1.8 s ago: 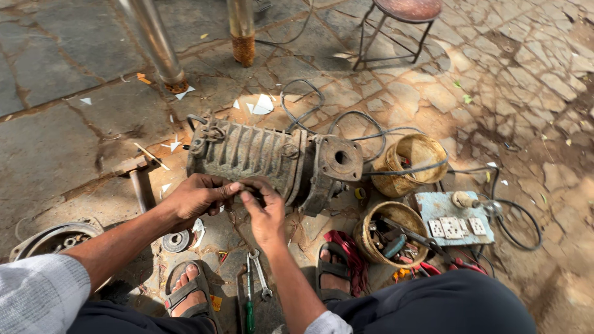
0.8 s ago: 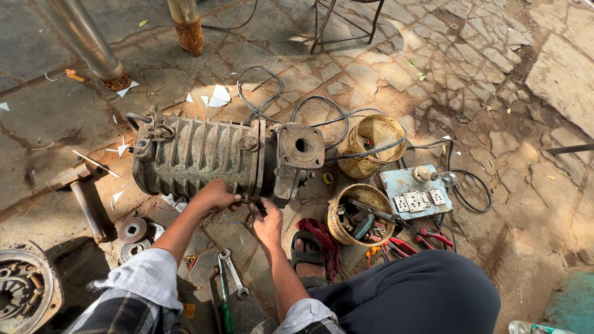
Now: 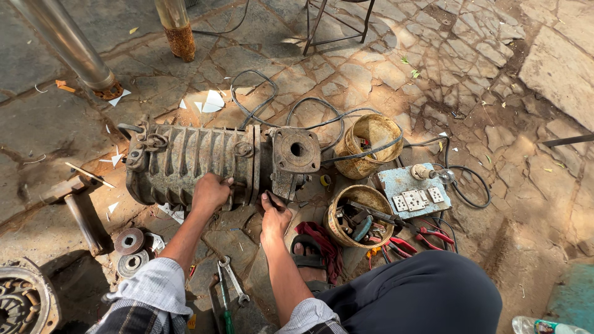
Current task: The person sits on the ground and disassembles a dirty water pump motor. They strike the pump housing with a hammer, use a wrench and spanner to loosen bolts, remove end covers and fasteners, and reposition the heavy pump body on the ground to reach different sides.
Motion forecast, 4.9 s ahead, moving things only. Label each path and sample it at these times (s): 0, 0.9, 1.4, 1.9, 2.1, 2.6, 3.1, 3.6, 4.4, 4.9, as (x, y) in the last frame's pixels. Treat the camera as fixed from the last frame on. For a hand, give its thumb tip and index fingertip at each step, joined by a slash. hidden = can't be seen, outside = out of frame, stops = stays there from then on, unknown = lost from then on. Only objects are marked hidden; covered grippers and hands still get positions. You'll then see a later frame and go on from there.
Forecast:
dark rusty bolt: (275, 199) (258, 205) (247, 209) (272, 202) (272, 195) (271, 199) hidden hidden hidden hidden
left hand: (232, 180)/(226, 188) (247, 206)/(236, 201) (236, 197)/(235, 204) (237, 188)/(232, 195) (242, 185)/(238, 189) (245, 185)/(241, 187) (247, 187)/(243, 187) (248, 187)/(244, 188) (240, 189)/(236, 189) (236, 188)/(232, 190)
right hand: (265, 196)/(267, 192) (261, 203)/(263, 185) (237, 213)/(242, 205) (267, 199)/(269, 192) (267, 190)/(271, 185) (264, 191)/(268, 188) (268, 190)/(270, 188) (268, 185)/(270, 186) (260, 185)/(267, 187) (257, 187)/(260, 187)

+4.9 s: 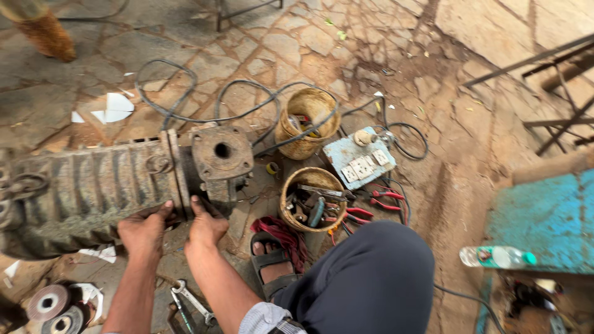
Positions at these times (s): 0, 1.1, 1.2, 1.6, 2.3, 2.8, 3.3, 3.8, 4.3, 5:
silver open-ended spanner: (195, 302) (195, 302) (195, 302) (195, 302) (195, 302) (195, 302) (195, 302) (188, 296) (204, 284) (209, 224)
dark offset ring wrench: hidden hidden hidden hidden hidden hidden outside (160, 300) (164, 274) (141, 238)
left hand: (171, 203)/(167, 205) (184, 197)/(180, 199) (184, 196)/(180, 199) (184, 196)/(180, 199) (183, 195)/(179, 197) (184, 190)/(181, 193) (192, 322)/(183, 312) (154, 277)/(150, 279) (172, 225)/(161, 227) (160, 215)/(165, 223)
right hand: (194, 196)/(199, 194) (211, 189)/(213, 191) (217, 189)/(212, 197) (214, 191)/(211, 191) (211, 188)/(209, 186) (209, 180)/(211, 186) (205, 301)/(215, 285) (201, 301)/(210, 285) (207, 262)/(205, 270) (215, 224)/(212, 229)

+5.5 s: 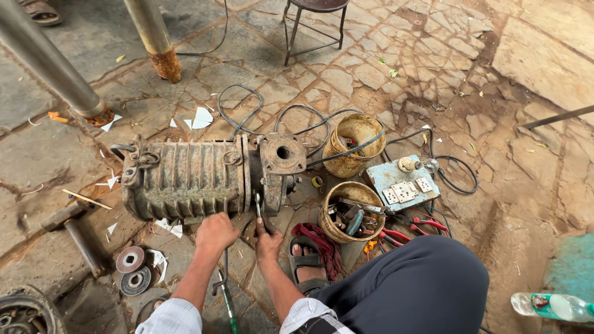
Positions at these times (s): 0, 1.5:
silver open-ended spanner: (259, 212) (284, 200)
dark offset ring wrench: (226, 258) (220, 247)
left hand: (233, 228)/(224, 226) (230, 210)/(221, 215)
right hand: (260, 220)/(256, 227) (285, 187)/(282, 196)

